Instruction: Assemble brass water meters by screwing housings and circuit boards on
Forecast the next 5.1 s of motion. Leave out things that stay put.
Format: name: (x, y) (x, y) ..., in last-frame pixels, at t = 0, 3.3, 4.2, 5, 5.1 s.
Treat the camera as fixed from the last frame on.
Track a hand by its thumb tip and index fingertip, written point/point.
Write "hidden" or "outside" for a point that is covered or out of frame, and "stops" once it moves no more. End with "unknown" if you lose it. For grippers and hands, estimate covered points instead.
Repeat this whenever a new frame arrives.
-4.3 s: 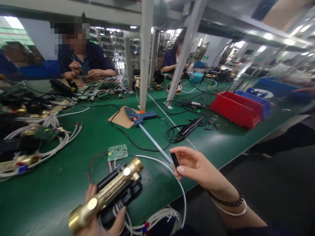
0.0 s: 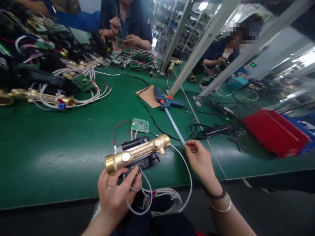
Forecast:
black electric screwdriver: (216, 130) (202, 155) (177, 151) (259, 142) (290, 141)
left hand: (135, 172)/(136, 168) (135, 178)/(138, 170) stops
right hand: (186, 146)/(187, 145) (202, 162)/(182, 131) (165, 160)/(166, 141) (265, 142)/(248, 117) (280, 132)/(277, 119)

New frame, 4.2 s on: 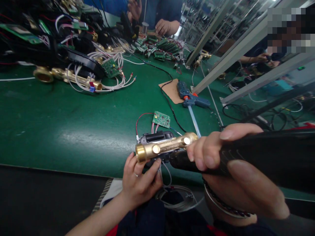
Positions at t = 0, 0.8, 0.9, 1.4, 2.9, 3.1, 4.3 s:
brass water meter with black housing and circuit board: (163, 147) (159, 147) (158, 146) (156, 147) (165, 148) stops
black electric screwdriver: (246, 156) outside outside (307, 150) outside hidden hidden
left hand: (156, 169)/(160, 162) (153, 169)/(157, 161) (153, 167)/(159, 160) (152, 165)/(165, 161) (180, 176)/(183, 173) (189, 177)/(188, 168) (140, 174)/(143, 174)
right hand: (241, 164)/(233, 142) outside outside (279, 139)/(287, 134) outside unknown

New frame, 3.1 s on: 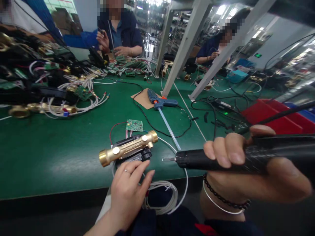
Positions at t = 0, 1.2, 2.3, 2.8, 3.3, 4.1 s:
black electric screwdriver: (249, 156) (140, 157) (160, 170) (171, 165) (170, 159) (131, 151)
left hand: (149, 170)/(149, 162) (113, 180)/(114, 179) (119, 187)/(125, 181) (113, 189)/(115, 191) (128, 167)/(129, 166) (126, 167)/(128, 163)
right hand: (283, 161)/(260, 131) (147, 168)/(145, 137) (173, 174)/(171, 147) (190, 169)/(183, 147) (180, 163)/(174, 141) (135, 155)/(137, 134)

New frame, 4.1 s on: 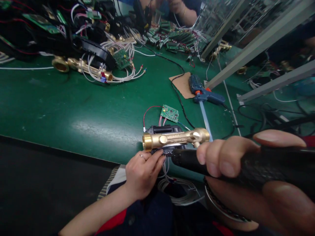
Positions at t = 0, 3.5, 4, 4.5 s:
brass water meter with black housing and circuit board: (172, 140) outside stops
brass water meter with black housing and circuit board: (88, 62) (88, 62) (83, 63) (143, 127)
black electric screwdriver: (251, 167) hidden hidden (237, 139)

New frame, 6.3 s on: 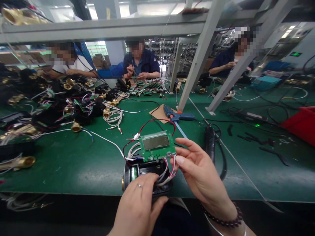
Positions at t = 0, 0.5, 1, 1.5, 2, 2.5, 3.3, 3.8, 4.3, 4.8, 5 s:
brass water meter with black housing and circuit board: (148, 179) (147, 171) (148, 168) (148, 161) (152, 161) (160, 168) (173, 179) (164, 177) (169, 177) (170, 178) (172, 179)
left hand: (162, 193)/(159, 179) (159, 191)/(163, 177) (156, 188)/(161, 180) (147, 171)/(145, 164) (145, 155)/(135, 144) (159, 182)/(160, 144) (142, 136)/(150, 139) (135, 146)/(147, 137) (159, 194)/(151, 162) (156, 194)/(150, 164) (156, 193)/(151, 163)
right hand: (175, 157)/(176, 141) (176, 161)/(180, 140) (176, 153)/(177, 136) (167, 149)/(167, 145) (159, 179)/(154, 170) unknown

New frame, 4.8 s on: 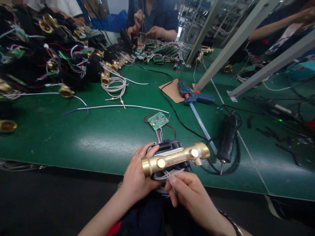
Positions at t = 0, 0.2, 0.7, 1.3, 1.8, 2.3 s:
left hand: (160, 176)/(159, 147) (161, 176)/(159, 147) (163, 175)/(159, 146) (163, 182)/(162, 146) (166, 177)/(161, 147) (163, 176)/(161, 148)
right hand: (166, 176)/(165, 193) (169, 185)/(166, 200) (168, 184)/(165, 196) (167, 182)/(165, 194) (182, 180)/(170, 176) (177, 180)/(164, 178)

